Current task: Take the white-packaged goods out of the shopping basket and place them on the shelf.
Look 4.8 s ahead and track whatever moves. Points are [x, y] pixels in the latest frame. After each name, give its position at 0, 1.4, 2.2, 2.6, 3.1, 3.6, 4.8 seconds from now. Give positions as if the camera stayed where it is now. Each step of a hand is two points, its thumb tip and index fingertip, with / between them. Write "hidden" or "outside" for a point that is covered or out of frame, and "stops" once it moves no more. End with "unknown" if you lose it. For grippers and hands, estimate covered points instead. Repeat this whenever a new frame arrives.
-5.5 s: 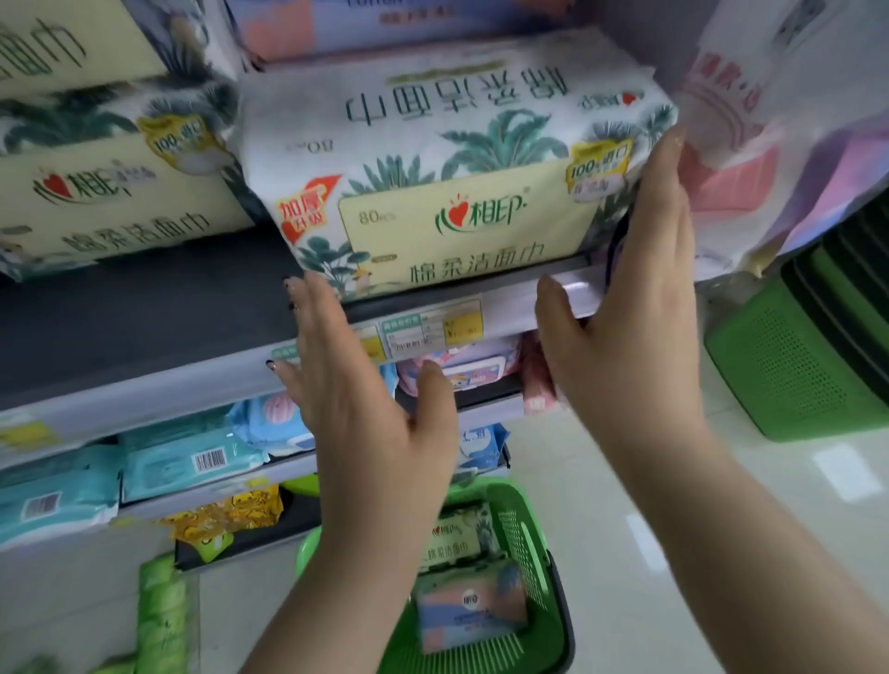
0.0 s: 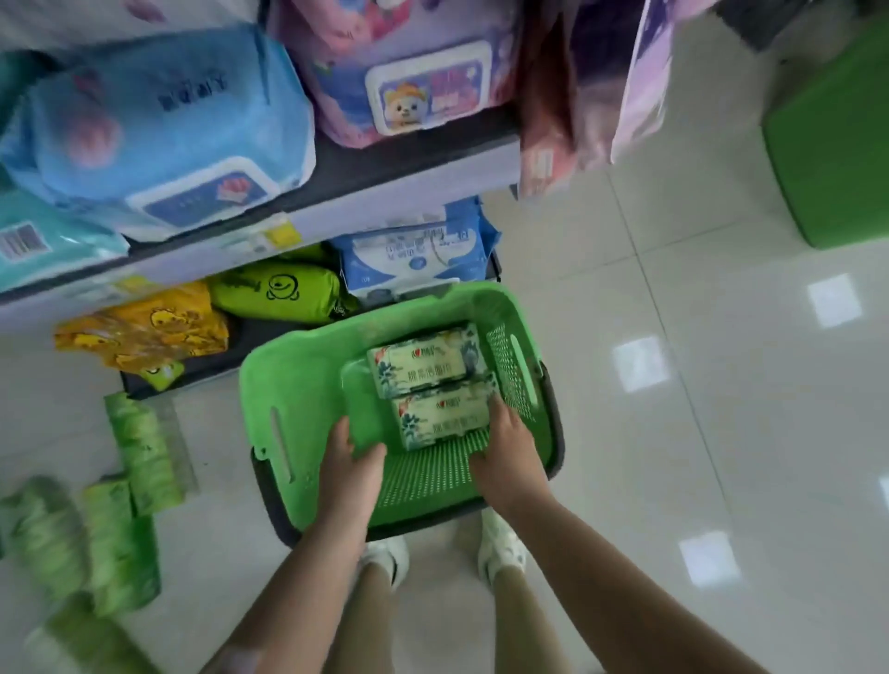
white leaf-print face towel pack: [447, 413] [449, 409] [440, 412] [427, 434] [273, 454] hidden hidden
left hand: [379, 443]/[343, 410] [422, 414]/[422, 411] [403, 416]/[382, 408] [360, 438]/[309, 401] unknown
right hand: [480, 454]/[492, 387] [481, 401]/[494, 393] [507, 413]/[510, 403] [553, 451]/[526, 436] [849, 562]/[698, 353] unknown

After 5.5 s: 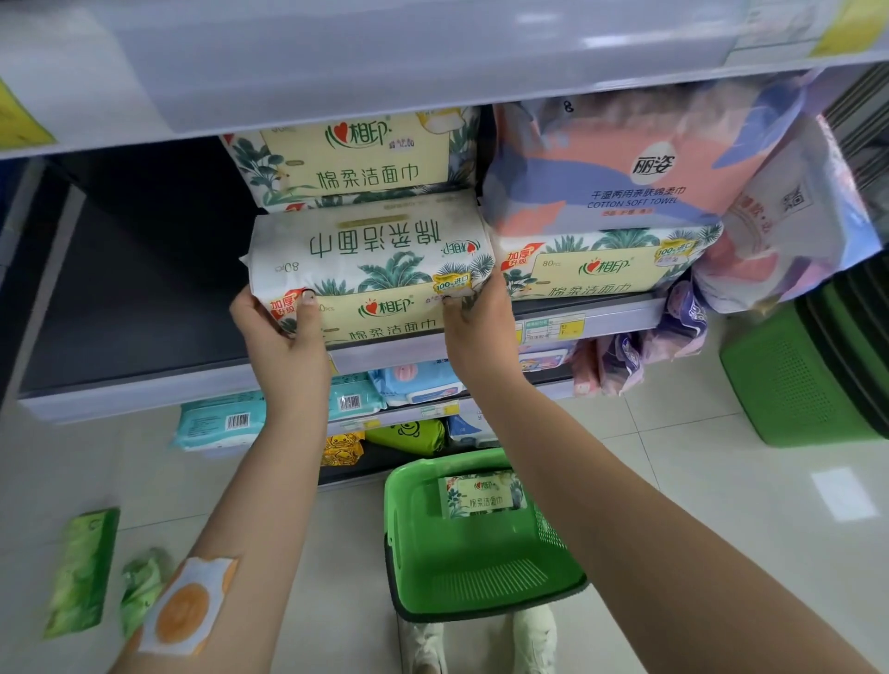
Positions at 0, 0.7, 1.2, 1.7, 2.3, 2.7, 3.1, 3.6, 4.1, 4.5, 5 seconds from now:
white leaf-print face towel pack: [372, 271] [376, 275] [376, 302] stops
white leaf-print face towel pack: [481, 493] [481, 493] [481, 493] [481, 493] [481, 493] [481, 491] [481, 492] [489, 508] [506, 506] [522, 495] [498, 481]
left hand: [303, 296]/[265, 281] [303, 298]/[266, 283] [340, 338]/[269, 317] [455, 509]/[427, 481] [471, 538]/[454, 511] [456, 517]/[438, 498] [461, 517]/[451, 499] [466, 536]/[457, 513] [479, 542]/[465, 515] [488, 545]/[471, 506] [441, 553]/[408, 496]
right hand: [450, 298]/[474, 271] [499, 330]/[502, 263] [500, 357]/[499, 295] [552, 536]/[548, 495] [521, 525]/[521, 502] [509, 513]/[517, 497] [513, 505]/[513, 497] [527, 529]/[524, 515] [559, 527]/[554, 507] [587, 524]/[590, 496] [622, 528]/[616, 478]

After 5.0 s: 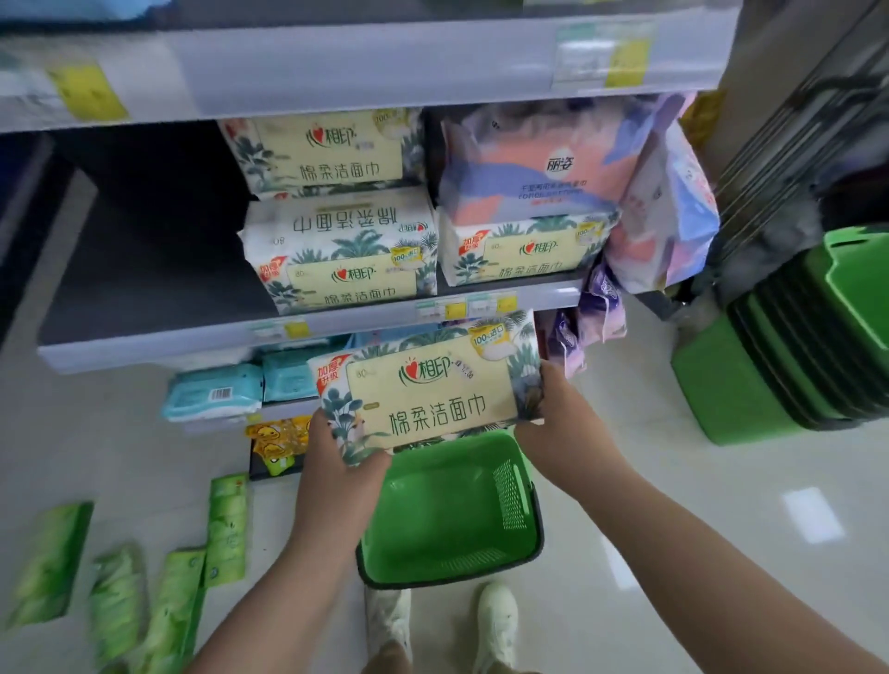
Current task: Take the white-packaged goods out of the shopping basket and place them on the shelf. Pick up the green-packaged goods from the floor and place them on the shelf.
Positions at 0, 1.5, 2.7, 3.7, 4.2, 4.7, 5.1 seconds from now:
white leaf-print face towel pack: [428, 389] [327, 201] [327, 192] hidden hidden hidden hidden
left hand: [384, 446]/[360, 401] [289, 243]/[241, 223] [285, 332]/[207, 286] outside outside outside [124, 551]/[88, 540]
right hand: [518, 423]/[514, 386] [419, 223]/[429, 189] [380, 295]/[423, 239] outside outside [98, 511]/[115, 473] [171, 507]/[173, 472]

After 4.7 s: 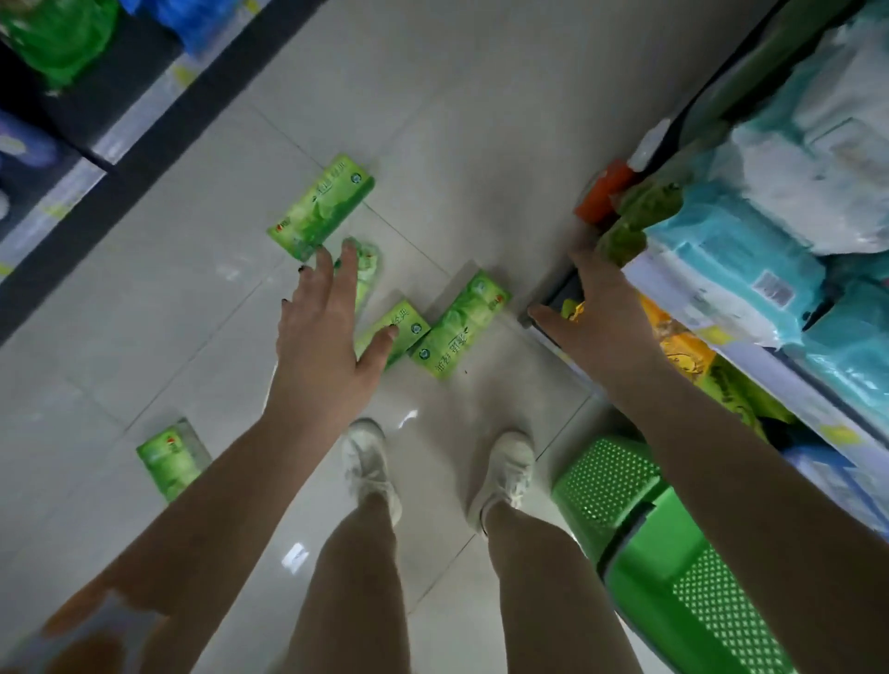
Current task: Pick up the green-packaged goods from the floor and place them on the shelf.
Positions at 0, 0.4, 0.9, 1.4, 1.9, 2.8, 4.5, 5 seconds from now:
left hand: [392, 320]/[344, 235] [432, 310]/[410, 262] [439, 319]/[431, 281] [442, 353]/[437, 319] [441, 380]/[429, 365] [430, 371]/[433, 362] unknown
right hand: [528, 306]/[562, 262] [486, 300]/[512, 261] [477, 294]/[492, 262] [472, 304]/[486, 272] [479, 299]/[497, 278] [485, 287]/[508, 264] unknown

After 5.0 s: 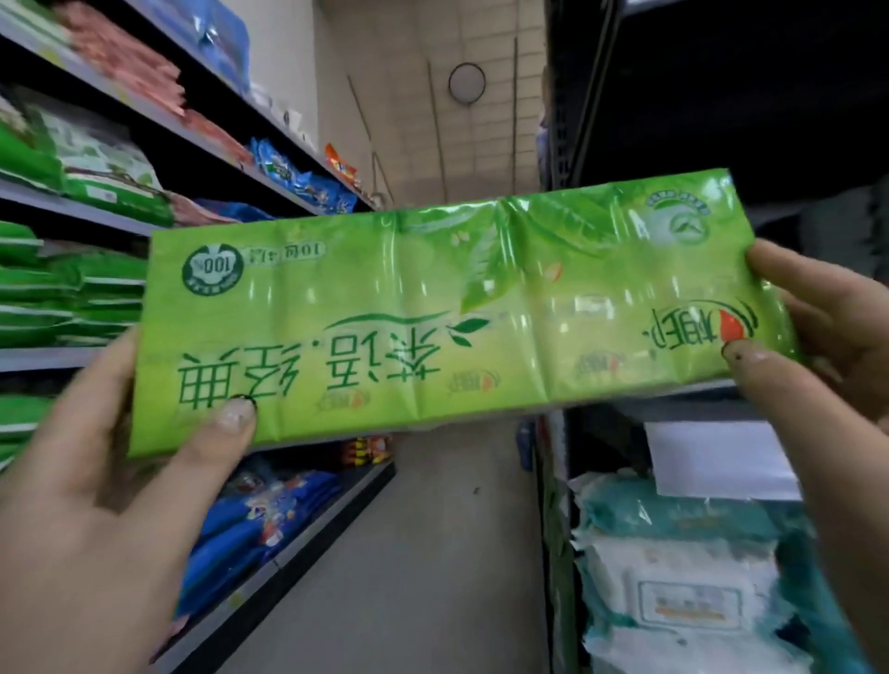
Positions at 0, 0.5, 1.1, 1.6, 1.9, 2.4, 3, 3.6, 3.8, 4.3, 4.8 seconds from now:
long green tissue multipack: hidden hidden [711, 348] [700, 364] [702, 364] [708, 362] [709, 361] [710, 361] [707, 363] [763, 380] hidden

